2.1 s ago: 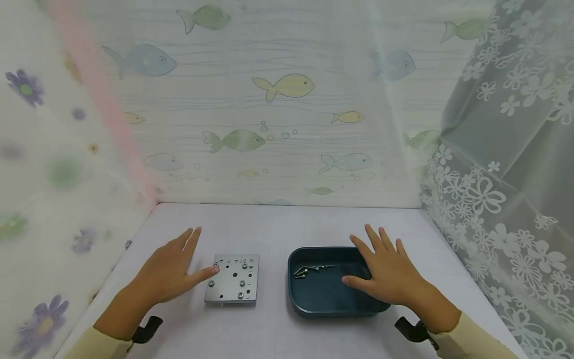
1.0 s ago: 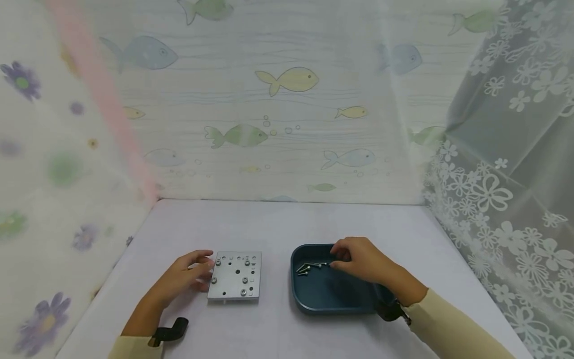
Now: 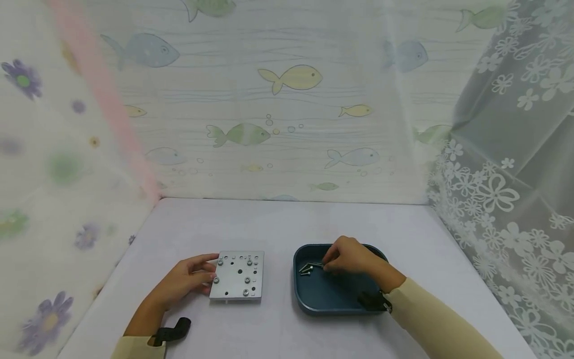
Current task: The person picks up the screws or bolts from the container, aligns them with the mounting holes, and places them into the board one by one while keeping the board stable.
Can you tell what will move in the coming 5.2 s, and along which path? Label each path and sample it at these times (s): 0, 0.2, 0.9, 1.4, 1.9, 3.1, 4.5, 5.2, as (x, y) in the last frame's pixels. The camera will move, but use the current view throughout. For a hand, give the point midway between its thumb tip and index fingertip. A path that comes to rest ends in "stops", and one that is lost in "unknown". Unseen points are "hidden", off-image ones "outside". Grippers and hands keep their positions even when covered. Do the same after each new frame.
long silver bolt: (317, 265) (317, 265) (317, 267) (318, 267) (318, 258) (285, 247) (255, 283) (253, 285)
right hand: (321, 267) (321, 267) (321, 272) (321, 272) (324, 262) (291, 246) (252, 279) (249, 284)

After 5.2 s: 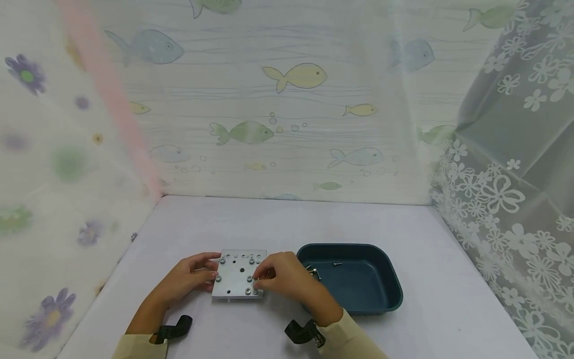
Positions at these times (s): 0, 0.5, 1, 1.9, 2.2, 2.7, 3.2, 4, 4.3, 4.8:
right hand: (252, 283) (251, 287) (251, 288) (262, 279) (275, 269) (300, 257) (312, 262) (312, 272) (312, 272) (317, 265)

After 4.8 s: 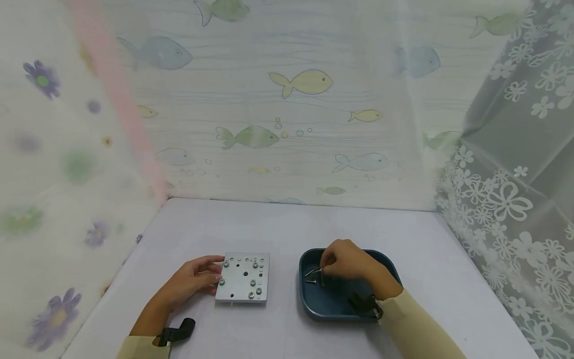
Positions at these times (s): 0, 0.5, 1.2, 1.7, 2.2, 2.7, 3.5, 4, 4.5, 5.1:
thick silver bolt: (315, 271) (319, 258) (306, 248) (284, 242) (268, 250) (258, 260) (246, 270) stops
right hand: (320, 270) (321, 257) (305, 247) (285, 239) (270, 247) (258, 255) (244, 266) (243, 269) (242, 272) (243, 266)

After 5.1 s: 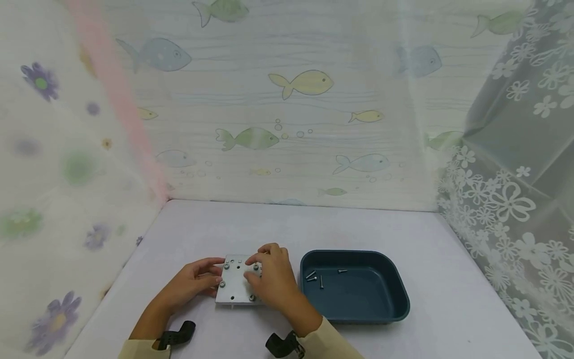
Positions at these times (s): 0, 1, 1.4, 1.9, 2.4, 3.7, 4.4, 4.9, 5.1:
right hand: (243, 268) (269, 262) (289, 257) (309, 256) (319, 265) (316, 277) (317, 276) (315, 266) (314, 261)

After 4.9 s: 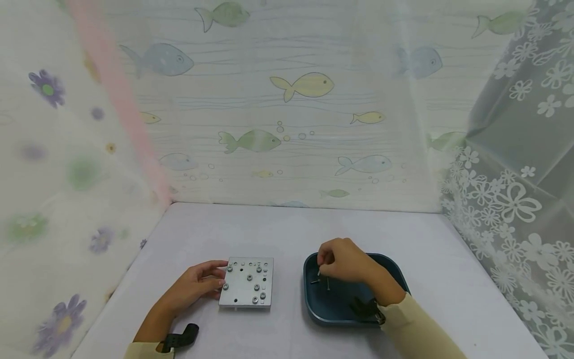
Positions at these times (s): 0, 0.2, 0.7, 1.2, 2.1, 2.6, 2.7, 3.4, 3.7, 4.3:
short silver screw: (319, 272) (318, 267) (309, 259) (285, 266) (250, 286) (238, 294) (236, 295) stops
right hand: (318, 268) (316, 263) (306, 253) (280, 260) (246, 282) (235, 289) (233, 290) (227, 295) stops

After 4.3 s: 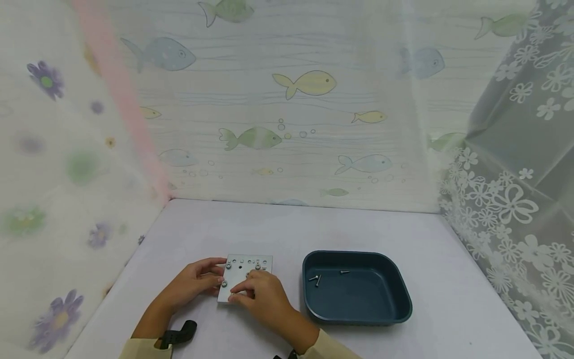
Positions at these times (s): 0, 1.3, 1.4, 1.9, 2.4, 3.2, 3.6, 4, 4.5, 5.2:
right hand: (227, 295) (229, 297) (229, 297) (229, 295) (238, 287) (279, 273) (301, 264) (319, 258) (333, 265) (339, 276)

